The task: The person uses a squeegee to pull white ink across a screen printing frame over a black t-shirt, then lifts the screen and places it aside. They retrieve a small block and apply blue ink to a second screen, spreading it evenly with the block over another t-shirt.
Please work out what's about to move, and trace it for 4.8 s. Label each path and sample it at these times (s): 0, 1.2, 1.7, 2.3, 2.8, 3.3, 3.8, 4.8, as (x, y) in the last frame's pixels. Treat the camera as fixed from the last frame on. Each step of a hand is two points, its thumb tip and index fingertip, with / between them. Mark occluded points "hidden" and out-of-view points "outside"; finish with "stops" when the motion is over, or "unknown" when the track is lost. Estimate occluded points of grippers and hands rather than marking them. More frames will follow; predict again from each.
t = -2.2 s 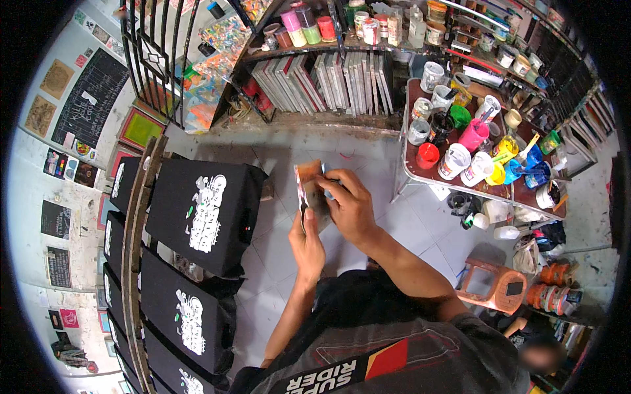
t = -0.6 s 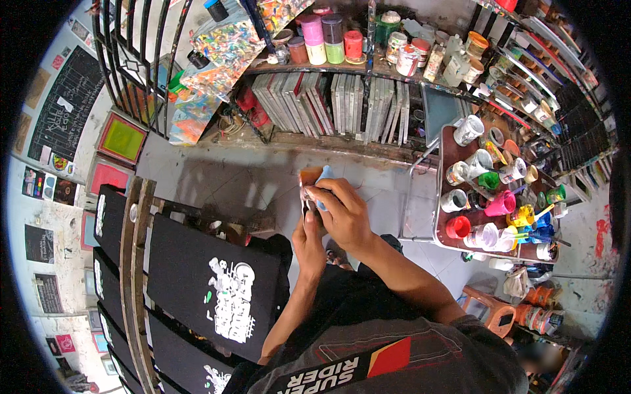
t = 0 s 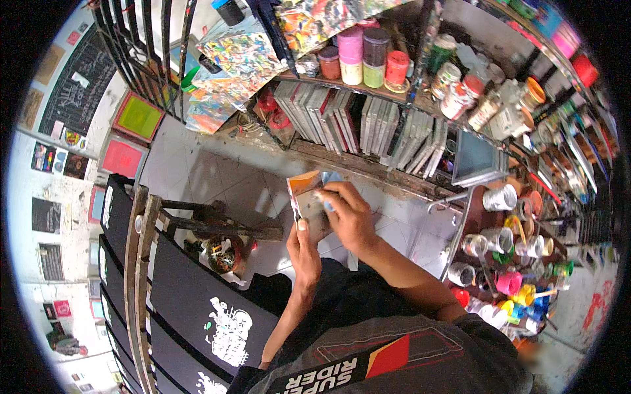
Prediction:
small squeegee with metal handle and orange blade: (309, 203) (176, 149) (140, 138) (114, 143) (103, 151) (94, 168) (93, 195) (87, 237)
left hand: (300, 222)/(315, 219) (166, 160)/(180, 151) (138, 139)/(143, 138) (113, 142)/(115, 143) (101, 152)/(104, 152) (93, 169)/(96, 169) (89, 196)/(93, 202) (93, 255)/(99, 257)
right hand: (327, 213)/(319, 197) (234, 150)/(239, 155) (172, 121)/(176, 123) (118, 139)/(121, 141) (107, 141)/(108, 149) (101, 152)/(105, 156) (91, 191)/(94, 195) (86, 235)/(87, 237)

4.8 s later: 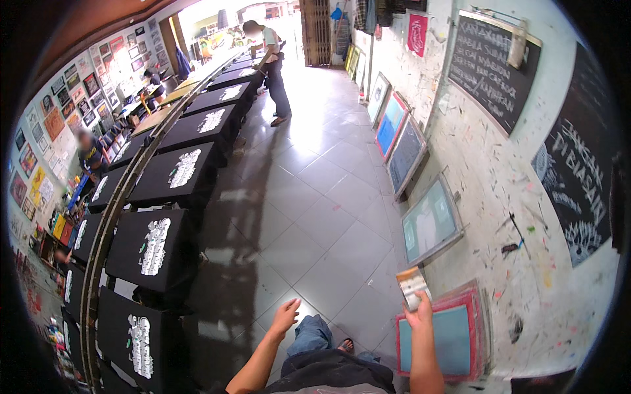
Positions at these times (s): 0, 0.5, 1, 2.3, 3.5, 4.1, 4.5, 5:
small squeegee with metal handle and orange blade: (413, 288) (388, 211) (397, 172) (380, 98) (373, 105) (370, 102) (369, 99) (353, 99)
aluminium printing screen with blue mesh and peach ink patch: (391, 125) (391, 125) (391, 125) (391, 125) (391, 126) (381, 120) (371, 138) (359, 136)
left hand: (300, 301)/(297, 301) (295, 229)/(296, 236) (332, 150)/(332, 159) (335, 92)/(335, 97) (391, 101)/(387, 101) (373, 90)/(374, 99) (368, 110)/(361, 114) (357, 108)/(351, 109)
right hand: (417, 293)/(417, 286) (393, 210)/(393, 208) (403, 171)/(403, 173) (385, 94)/(384, 101) (374, 103)/(374, 108) (371, 99)/(371, 104) (370, 96)/(370, 101) (352, 96)/(353, 99)

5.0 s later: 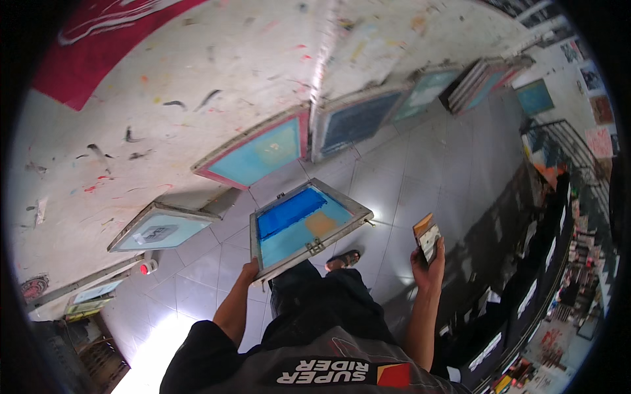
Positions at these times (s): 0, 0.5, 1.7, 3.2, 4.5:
small squeegee with metal handle and orange blade: (427, 237) (457, 270) (546, 230) (569, 188) (568, 210)
aluminium printing screen with blue mesh and peach ink patch: (304, 224) (367, 231) (530, 179) (557, 166) (562, 202)
left hand: (257, 254)/(254, 266) (311, 239)/(300, 244) (528, 137)/(519, 137) (562, 133)/(558, 133) (570, 177)/(568, 178)
right hand: (442, 239)/(432, 235) (470, 271)/(453, 264) (552, 239)/(549, 231) (572, 194)/(569, 191) (571, 214)/(569, 215)

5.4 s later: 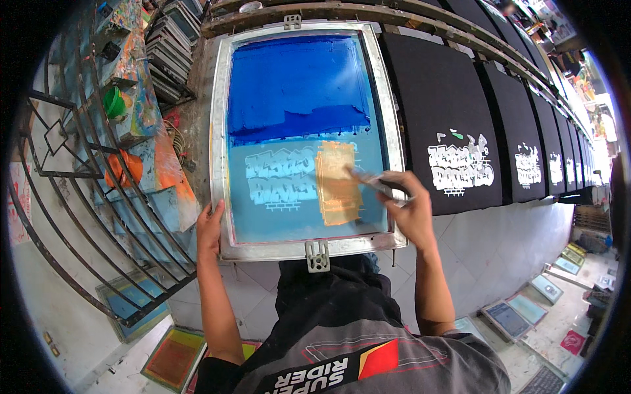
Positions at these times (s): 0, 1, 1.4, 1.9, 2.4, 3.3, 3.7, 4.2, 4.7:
small squeegee with metal handle and orange blade: (373, 182) (345, 219) (339, 185) (335, 173) (342, 216) (394, 160) (412, 158) (510, 190) (514, 161)
aluminium printing screen with blue mesh and peach ink patch: (304, 138) (303, 145) (303, 141) (304, 141) (304, 141) (298, 142) (313, 148) (455, 161) (471, 145)
left hand: (222, 200)/(219, 198) (221, 202)/(220, 201) (223, 200)/(221, 199) (224, 199)/(223, 197) (224, 200)/(222, 198) (219, 206)/(225, 220) (219, 214)/(224, 223) (362, 219)/(358, 224) (405, 199)/(396, 209)
right hand: (380, 197)/(384, 176) (349, 236)/(344, 221) (343, 193)/(337, 181) (345, 173)/(340, 171) (345, 223)/(341, 213) (409, 151)/(404, 151) (435, 150)/(422, 150) (524, 188)/(514, 184) (527, 159)/(517, 157)

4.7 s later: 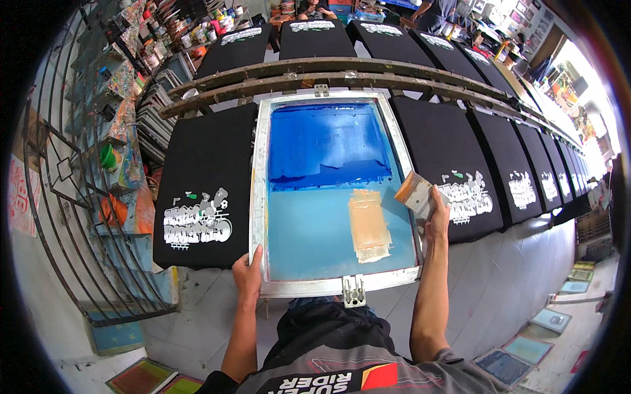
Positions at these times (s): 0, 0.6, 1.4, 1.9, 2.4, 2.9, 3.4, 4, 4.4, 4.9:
small squeegee with metal handle and orange blade: (419, 195) (425, 197) (410, 197) (370, 197) (375, 240) (371, 237) (373, 247) (370, 198) (415, 206) (444, 199)
aluminium printing screen with blue mesh and peach ink patch: (335, 189) (331, 185) (332, 192) (336, 189) (336, 190) (336, 191) (334, 187) (336, 187) (333, 188) (356, 195)
left hand: (260, 247)/(262, 257) (271, 244)/(271, 252) (270, 245)/(269, 251) (269, 241)/(269, 248) (270, 241)/(268, 250) (270, 244)/(269, 252) (271, 241)/(269, 248) (268, 241)/(268, 250) (268, 251)/(269, 263) (292, 255)/(286, 261)
right hand: (435, 188)/(426, 189) (442, 190)/(431, 188) (414, 196)/(413, 194) (379, 197)/(374, 193) (380, 244)/(376, 238) (375, 241)/(372, 236) (384, 248)/(379, 245) (375, 202)/(375, 193) (430, 195)/(422, 196) (461, 193)/(451, 188)

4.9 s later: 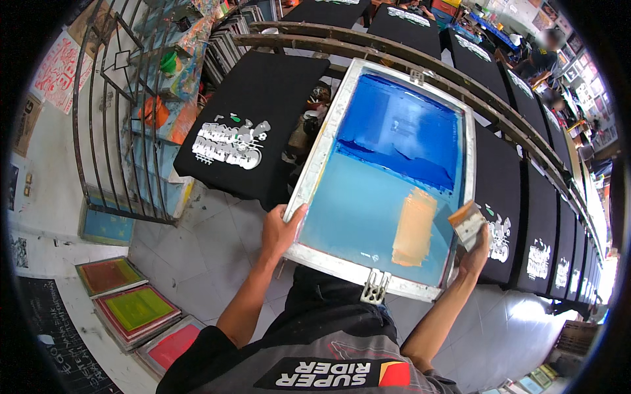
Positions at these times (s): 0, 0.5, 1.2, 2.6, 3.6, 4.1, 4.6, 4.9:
small squeegee with metal handle and orange blade: (468, 225) (519, 293) (522, 247) (502, 229) (498, 263) (497, 257) (493, 281) (497, 251)
aluminium printing screen with blue mesh and peach ink patch: (390, 177) (487, 236) (485, 214) stops
left hand: (305, 206)/(297, 211) (425, 265)/(412, 261) (430, 245)/(415, 245) (429, 243)/(416, 243) stops
right hand: (486, 226)/(479, 217) (531, 298)/(527, 289) (533, 248)/(528, 242) (507, 233)/(504, 226) (499, 271)/(500, 262) (497, 266)/(497, 257) (495, 288)/(496, 279) (498, 261)/(499, 251)

